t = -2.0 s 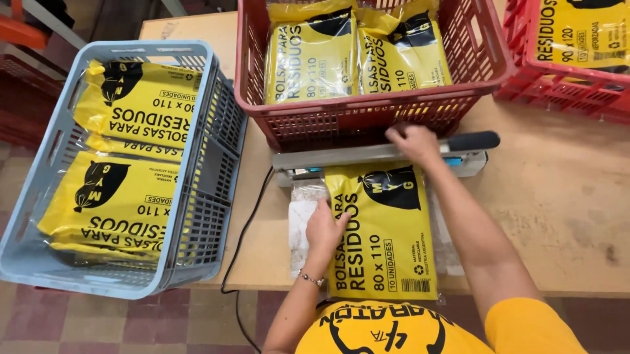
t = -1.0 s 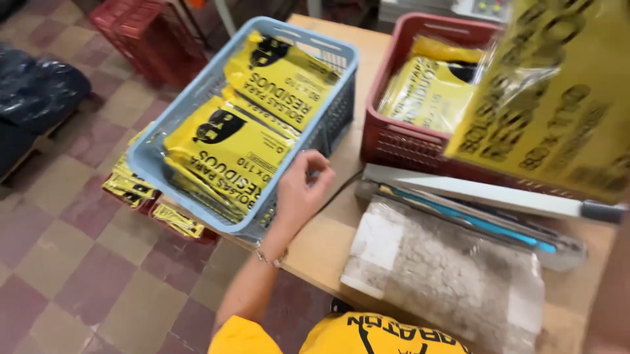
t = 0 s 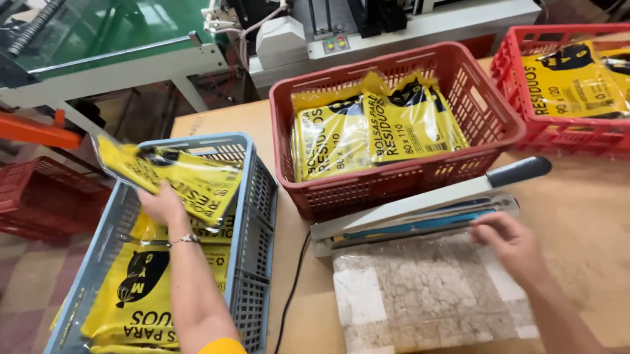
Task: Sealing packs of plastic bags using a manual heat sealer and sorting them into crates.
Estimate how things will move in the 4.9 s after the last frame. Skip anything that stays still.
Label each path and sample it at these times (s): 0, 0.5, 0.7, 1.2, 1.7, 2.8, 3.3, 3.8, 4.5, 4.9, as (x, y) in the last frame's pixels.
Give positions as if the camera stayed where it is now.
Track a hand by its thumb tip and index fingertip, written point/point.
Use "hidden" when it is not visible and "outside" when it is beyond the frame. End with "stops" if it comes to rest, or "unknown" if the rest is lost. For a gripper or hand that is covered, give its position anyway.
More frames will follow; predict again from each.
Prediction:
heat sealer lever with dark handle: (431, 200) (431, 200) (431, 200) (431, 200) (431, 200) (431, 200) (431, 200) (431, 200) (409, 213) (410, 215)
yellow pack of garbage bags: (177, 179) (326, 195) (412, 264) (427, 295) stops
left hand: (164, 185)/(159, 185) (299, 251)/(275, 256) (373, 280)/(360, 272) (371, 246)/(374, 246) (357, 240)/(354, 243) (352, 239)/(345, 241) (434, 263)/(424, 245) (463, 280)/(445, 241) (455, 276)/(439, 241) (391, 275)/(365, 258)
right hand: (481, 226)/(477, 224) (419, 229)/(416, 187) (452, 237)/(448, 218) (451, 225)/(452, 224) (451, 217)/(450, 215) (447, 218)/(444, 214) (445, 218)/(443, 213) (440, 196)/(440, 195) (417, 191)/(427, 195) (416, 199)/(427, 197)

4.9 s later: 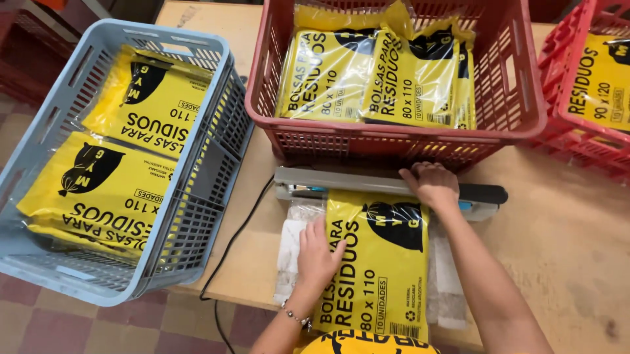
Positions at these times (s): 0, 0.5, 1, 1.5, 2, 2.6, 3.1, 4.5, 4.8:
heat sealer lever with dark handle: (390, 186) (389, 186) (388, 188) (390, 187) (410, 169) stops
yellow pack of garbage bags: (374, 264) (376, 264) (375, 269) (376, 267) (374, 264) (375, 76) (351, 94) stops
yellow pack of garbage bags: (100, 192) (100, 192) (100, 192) (100, 192) (100, 192) (100, 192) (128, 198) (346, 257) (369, 269)
left hand: (346, 241)/(327, 216) (349, 242)/(332, 238) (349, 248)/(332, 242) (347, 249)/(332, 240) (338, 260)/(336, 253) (191, 245)/(185, 235) (90, 214)/(76, 225) (287, 262)/(266, 252) (329, 214)/(327, 220)
right hand: (401, 171)/(415, 172) (399, 174)/(413, 171) (399, 174)/(412, 173) (404, 169)/(413, 171) (416, 228)/(428, 212) (418, 89)/(429, 67) (419, 152)/(415, 146) (387, 244)/(401, 221) (417, 253)/(429, 238)

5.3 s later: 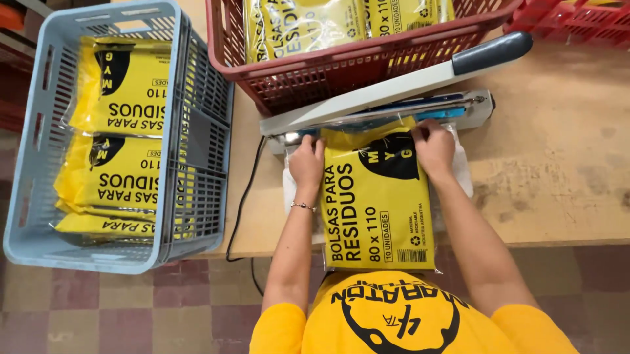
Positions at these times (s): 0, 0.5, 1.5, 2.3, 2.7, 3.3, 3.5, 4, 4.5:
heat sealer lever with dark handle: (396, 88) (396, 88) (396, 88) (391, 92) (378, 110) (377, 115) stops
left hand: (321, 141)/(317, 144) (314, 143)/(309, 139) (335, 145)/(332, 141) (407, 181)/(394, 143) (405, 181)/(394, 146) (370, 182)/(358, 156) (345, 187)/(325, 168) (345, 184)/(321, 178) (346, 183)/(323, 174)
right hand: (411, 129)/(417, 127) (419, 120)/(420, 117) (415, 122)/(411, 114) (385, 60)/(398, 68) (387, 87)/(399, 94) (379, 102)/(396, 100) (378, 106)/(395, 100) stops

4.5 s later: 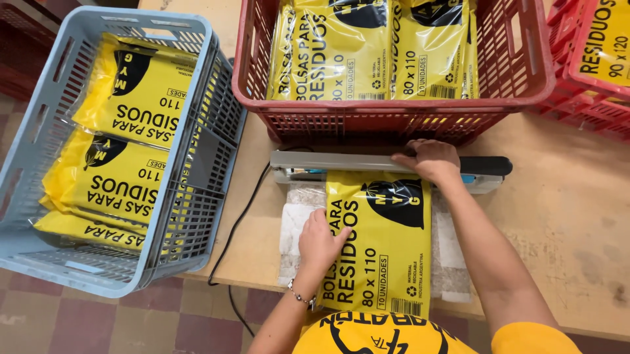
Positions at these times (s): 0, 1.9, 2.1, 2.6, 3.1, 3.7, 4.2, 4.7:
heat sealer lever with dark handle: (391, 163) (410, 145) stops
yellow pack of garbage bags: (377, 244) outside (320, 54) stops
yellow pack of garbage bags: (138, 90) (138, 90) (138, 100) (145, 96) (134, 99) (383, 253) (379, 244) (375, 235)
left hand: (349, 229)/(326, 214) (142, 164)/(138, 166) (141, 140)/(130, 146) (123, 94)/(126, 96) (117, 174)/(111, 207) (330, 200)/(331, 205) (324, 193)/(319, 186) (321, 183)/(321, 177)
right hand: (392, 157)/(408, 150) outside (417, 66)/(421, 52) (426, 230)/(420, 221) (337, 198)/(352, 142) (426, 209)/(425, 220) (434, 177)/(442, 176) (425, 167)/(423, 164)

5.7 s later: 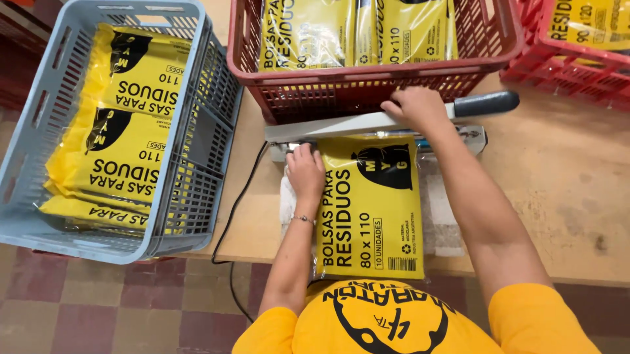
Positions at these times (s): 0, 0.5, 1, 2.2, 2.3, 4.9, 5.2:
heat sealer lever with dark handle: (392, 119) (385, 126) (379, 136) (380, 138) (380, 138) (398, 114) (398, 114)
yellow pack of garbage bags: (368, 208) (368, 210) (367, 211) (368, 208) (368, 208) (399, 28) (399, 28)
yellow pack of garbage bags: (113, 155) (113, 155) (113, 155) (113, 155) (113, 155) (149, 156) (134, 151)
left hand: (318, 154)/(312, 148) (401, 197)/(394, 166) (399, 203)/(393, 171) (339, 194)/(317, 183) (340, 195)/(318, 186) (104, 174)/(101, 180) (79, 147)/(75, 152)
right hand: (384, 104)/(398, 106) (380, 110)/(395, 116) (378, 127)/(390, 124) (376, 132)/(391, 123) (377, 131)/(391, 123) (474, 141)/(463, 142) (388, 183)/(382, 179)

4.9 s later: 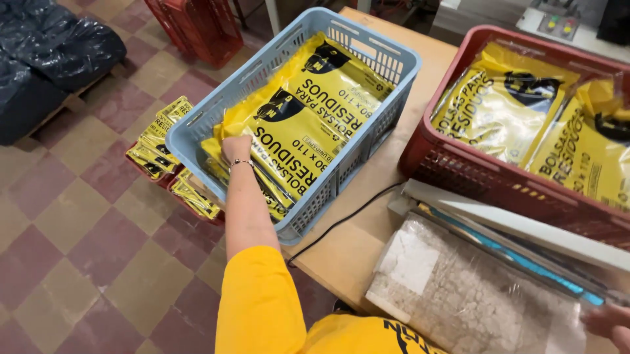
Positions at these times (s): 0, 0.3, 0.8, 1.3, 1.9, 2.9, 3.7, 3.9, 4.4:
heat sealer lever with dark handle: (532, 231) (532, 231) (532, 231) (532, 231) (532, 231) (564, 251) (516, 247) (506, 247) (507, 248)
yellow pack of garbage bags: (285, 143) (287, 137) (456, 139) (482, 323) (469, 320) (469, 316) (480, 321) (480, 322) (477, 317)
left hand: (251, 139)/(246, 142) (261, 113)/(256, 115) (390, 217)/(352, 197) (447, 252)/(439, 259) (438, 241)/(434, 230) (431, 232)/(432, 228) outside/(533, 313) outside/(535, 314) (438, 285)/(432, 256)
right hand: (613, 312)/(594, 304) (542, 313)/(530, 303) (490, 280)/(531, 233) (529, 313)/(528, 307) (546, 284)/(550, 286) (579, 226)/(583, 235) (534, 235)/(537, 244) (524, 240)/(531, 244) (520, 244)/(529, 247)

